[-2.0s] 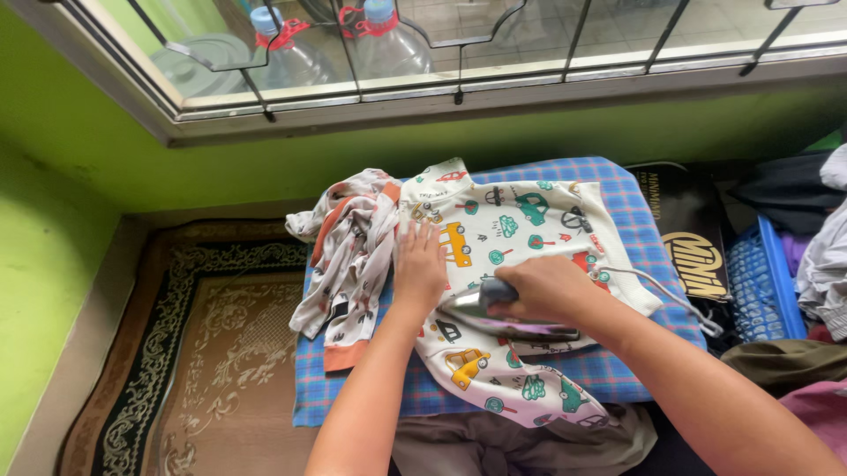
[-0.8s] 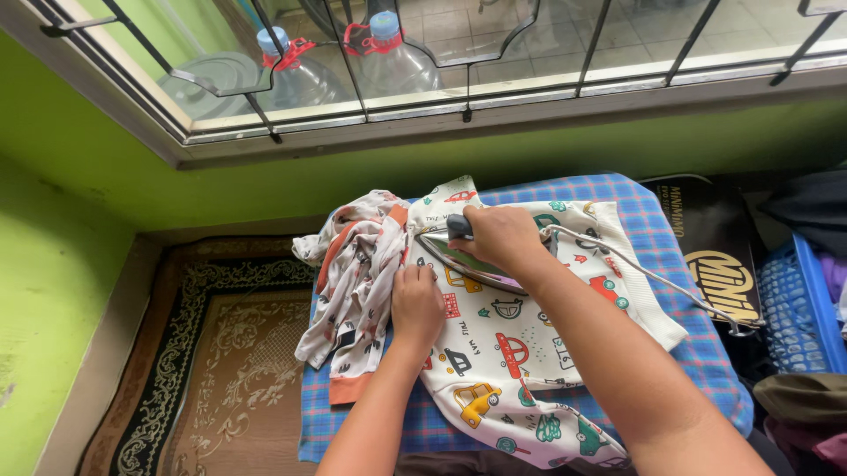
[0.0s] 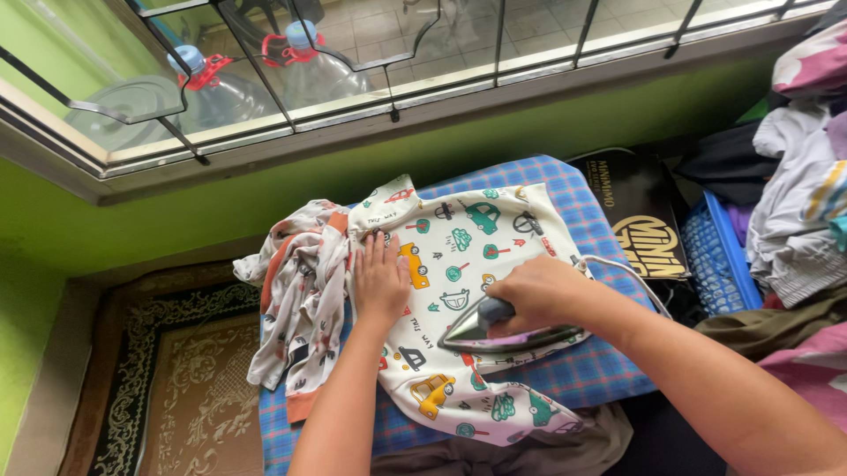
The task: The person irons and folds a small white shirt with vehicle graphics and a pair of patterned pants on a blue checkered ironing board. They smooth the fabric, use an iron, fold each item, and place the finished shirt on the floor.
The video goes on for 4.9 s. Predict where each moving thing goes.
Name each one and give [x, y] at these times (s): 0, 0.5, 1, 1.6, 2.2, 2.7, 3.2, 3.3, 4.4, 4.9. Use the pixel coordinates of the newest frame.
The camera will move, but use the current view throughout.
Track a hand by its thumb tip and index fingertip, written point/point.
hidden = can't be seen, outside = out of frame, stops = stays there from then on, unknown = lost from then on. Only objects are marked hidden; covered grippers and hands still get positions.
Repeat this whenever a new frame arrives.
white shirt with vehicle prints: [457, 278] [456, 280] [455, 279] [461, 271] [466, 268] [469, 283] [461, 286] [459, 287] [454, 250] [458, 258]
clothes iron: [506, 331] [518, 267] [520, 249] [648, 176] [649, 193] [646, 201] stops
left hand: [404, 260]/[393, 236] [433, 256]/[418, 230] [439, 260]/[421, 231] [574, 229]/[560, 199] [591, 237]/[576, 202] [540, 354]/[540, 343] [498, 435]/[499, 424] [470, 427]/[461, 414] [369, 279]/[353, 284] [361, 334]/[359, 331]
right hand: [494, 337]/[507, 310] [494, 249]/[525, 237] [503, 223]/[525, 204] [668, 186]/[695, 175] [650, 216]/[683, 208] [581, 249]/[585, 240] [519, 369]/[509, 349] [540, 361]/[527, 344] [555, 242]/[568, 219] [573, 254]/[580, 213]

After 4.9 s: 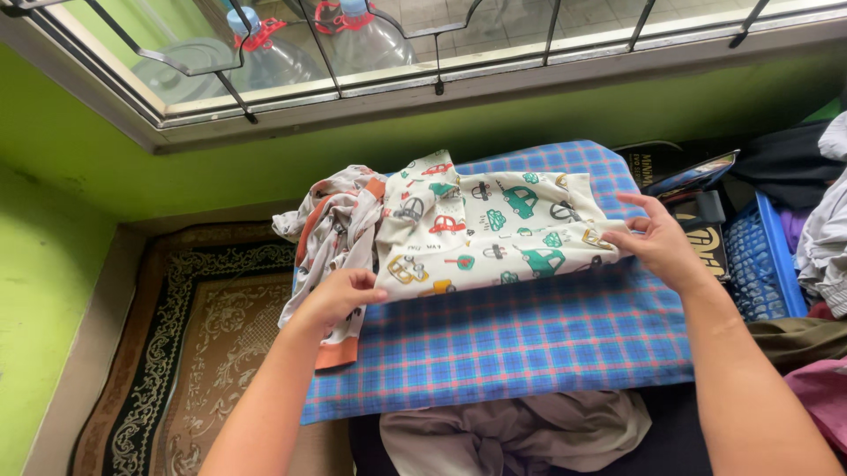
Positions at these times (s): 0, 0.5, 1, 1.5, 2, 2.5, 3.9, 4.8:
white shirt with vehicle prints: [487, 231] [484, 241] [488, 240] [489, 244] [510, 229] [497, 239] [483, 241] [488, 236]
left hand: [385, 296]/[383, 294] [427, 262]/[420, 252] [484, 294]/[486, 254] [413, 299]/[403, 266] [451, 282]/[451, 255] [463, 297]/[455, 253] [403, 254]/[402, 247] [423, 305]/[419, 300]
right hand: [605, 237]/[616, 197] [567, 230]/[571, 200] [507, 278]/[505, 238] [538, 266]/[531, 234] [451, 227]/[446, 223] [416, 219]/[423, 225] [524, 163]/[518, 161] [592, 234]/[595, 207]

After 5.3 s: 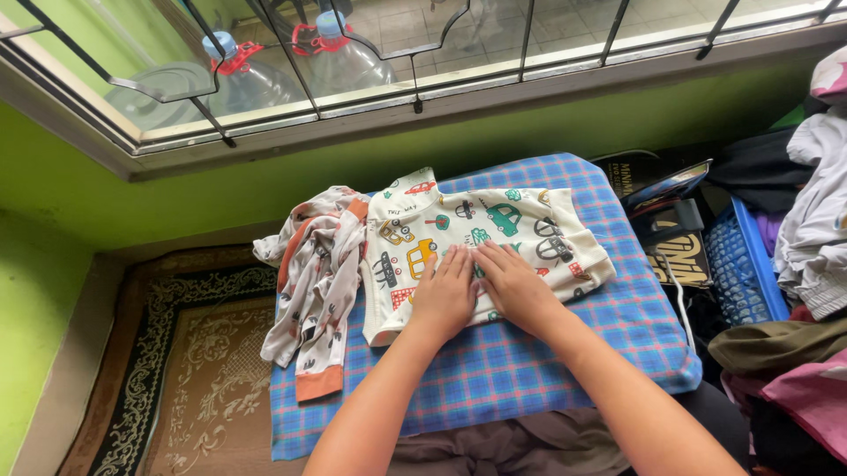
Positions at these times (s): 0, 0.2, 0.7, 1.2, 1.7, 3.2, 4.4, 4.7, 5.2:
white shirt with vehicle prints: [474, 238] [485, 255] [490, 250] [482, 257] [467, 261] [443, 262] [474, 268] [476, 263] [481, 261]
clothes iron: [670, 201] [670, 201] [670, 201] [686, 193] [656, 171] [496, 284] [520, 275] [533, 266] [551, 262]
left hand: [476, 282]/[471, 249] [485, 302]/[458, 249] [495, 296]/[472, 242] [583, 270]/[564, 226] [572, 271]/[544, 225] [392, 341]/[381, 331] [472, 284]/[461, 247] [468, 280]/[454, 243] [439, 286]/[419, 294]
right hand: [481, 280]/[473, 251] [505, 289]/[514, 239] [554, 251]/[555, 221] [683, 222]/[715, 210] [670, 172]/[693, 166] [467, 274]/[493, 249] [495, 248]/[523, 234] [508, 236]/[538, 220] [526, 245]/[552, 226]

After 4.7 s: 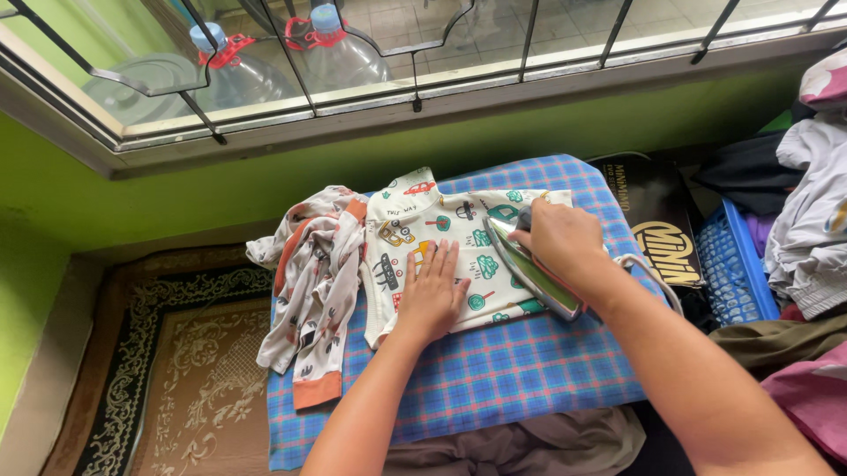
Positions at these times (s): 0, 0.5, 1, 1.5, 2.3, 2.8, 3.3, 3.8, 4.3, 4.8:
white shirt with vehicle prints: [474, 262] [479, 260] [475, 259] [456, 246] [472, 259] [477, 260] [474, 258] [474, 271] [472, 262] [478, 283]
clothes iron: [532, 264] [551, 261] [558, 233] [657, 170] [679, 214] [679, 223] stops
left hand: [466, 279]/[452, 241] [437, 284]/[416, 292] [432, 285]/[411, 290] [533, 245]/[524, 220] [636, 256]/[629, 223] [592, 229]/[581, 201] [394, 185]/[387, 178] [394, 189]/[386, 188] [388, 196]/[384, 166] [413, 343]/[418, 317]
right hand: [507, 234]/[538, 219] [526, 244]/[552, 225] [533, 204]/[563, 189] [664, 162]/[699, 150] [681, 227]/[693, 238] [716, 201]/[747, 196] [533, 190]/[527, 181] [536, 202]/[531, 190] [548, 202]/[550, 193] [558, 266]/[563, 259]

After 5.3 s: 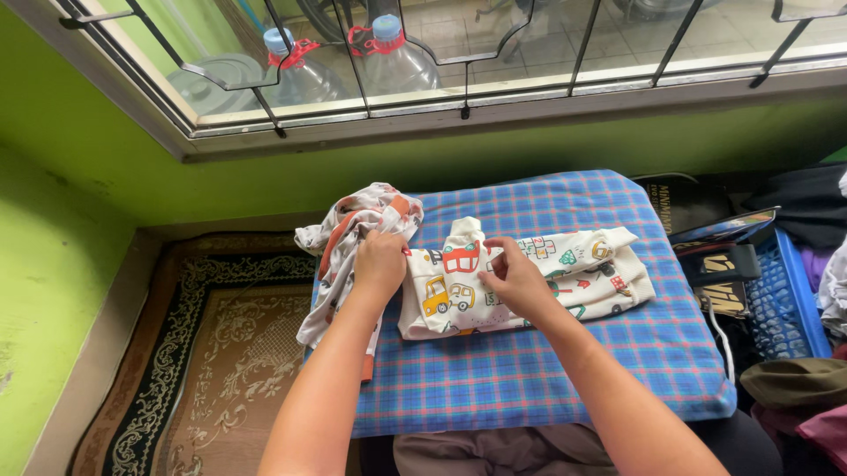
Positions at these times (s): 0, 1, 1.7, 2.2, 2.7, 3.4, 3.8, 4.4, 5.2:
white shirt with vehicle prints: [545, 280] [517, 283] [550, 277] [502, 280] [519, 270] [527, 273] [528, 274] [513, 275] [513, 275]
clothes iron: [725, 243] [725, 243] [725, 243] [725, 243] [725, 243] [725, 243] [725, 243] [727, 229] [703, 184]
left hand: [399, 250]/[404, 250] [446, 282]/[436, 242] [465, 286]/[481, 258] [468, 272]/[473, 266] [468, 253]/[459, 254] [520, 278]/[516, 244] [528, 310]/[492, 245] [624, 282]/[605, 229] [624, 280]/[600, 228]
right hand: [478, 275]/[484, 247] [566, 263]/[571, 227] [478, 300]/[490, 279] [544, 220]/[559, 203] [614, 217]/[627, 203] [538, 255]/[531, 235] [554, 269]/[575, 227] [742, 240]/[770, 226] [729, 188]/[757, 182]

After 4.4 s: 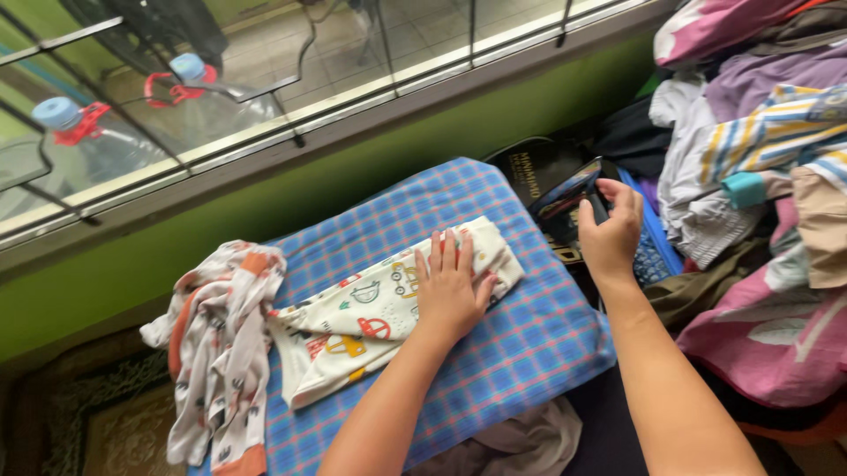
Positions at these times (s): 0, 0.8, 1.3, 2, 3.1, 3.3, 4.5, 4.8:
white shirt with vehicle prints: [390, 307] [392, 305] [394, 317] [395, 344] [408, 311] [411, 308] [383, 308] [401, 304]
clothes iron: [574, 194] [537, 165] [382, 284] [359, 330] [422, 290] [425, 292] [540, 180] [569, 181]
left hand: [494, 279]/[463, 233] [495, 276]/[459, 232] [306, 304]/[301, 290] [283, 331]/[281, 327] [401, 286]/[378, 256] [401, 287]/[376, 257] [471, 259]/[464, 234] [539, 259]/[531, 232]
right hand: [583, 205]/[600, 187] [550, 167]/[571, 155] [367, 271]/[375, 242] [336, 314]/[344, 286] [409, 263]/[431, 242] [410, 263]/[431, 242] [554, 179]/[577, 166] [578, 195]/[593, 185]

